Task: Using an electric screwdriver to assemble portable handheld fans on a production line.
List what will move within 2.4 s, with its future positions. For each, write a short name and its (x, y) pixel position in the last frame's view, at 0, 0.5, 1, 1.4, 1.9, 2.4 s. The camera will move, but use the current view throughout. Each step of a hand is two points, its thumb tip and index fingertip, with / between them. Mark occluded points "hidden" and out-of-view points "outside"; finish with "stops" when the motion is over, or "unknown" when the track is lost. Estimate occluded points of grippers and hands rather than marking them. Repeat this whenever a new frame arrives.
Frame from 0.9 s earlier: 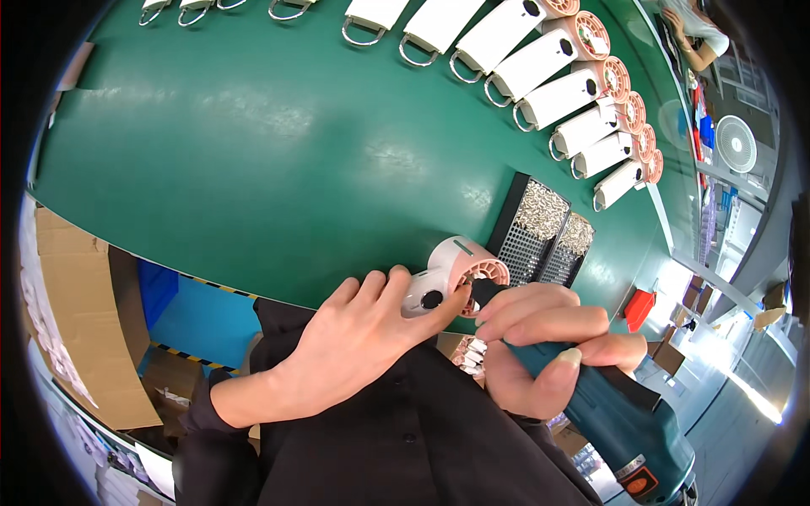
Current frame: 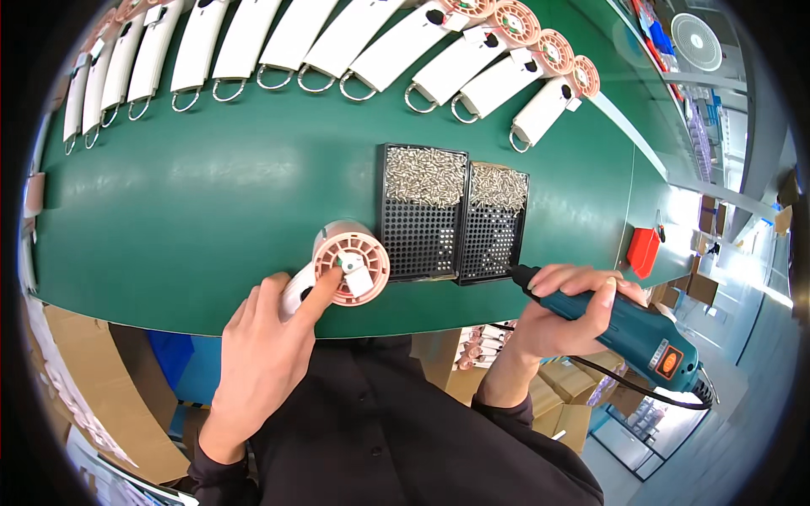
teal electric screwdriver: (616, 326) (611, 318) (594, 383) (528, 414) (513, 368) (534, 460)
left hand: (303, 321)/(335, 272) (302, 316)/(332, 268) (309, 319)/(343, 268) (303, 321)/(347, 270) (305, 328)/(309, 271) (301, 324)/(286, 272)
right hand: (612, 285)/(626, 278) (597, 275)/(613, 271) (629, 385)/(652, 343) (538, 425)/(602, 355) (458, 298)/(497, 270) (448, 391)/(515, 376)

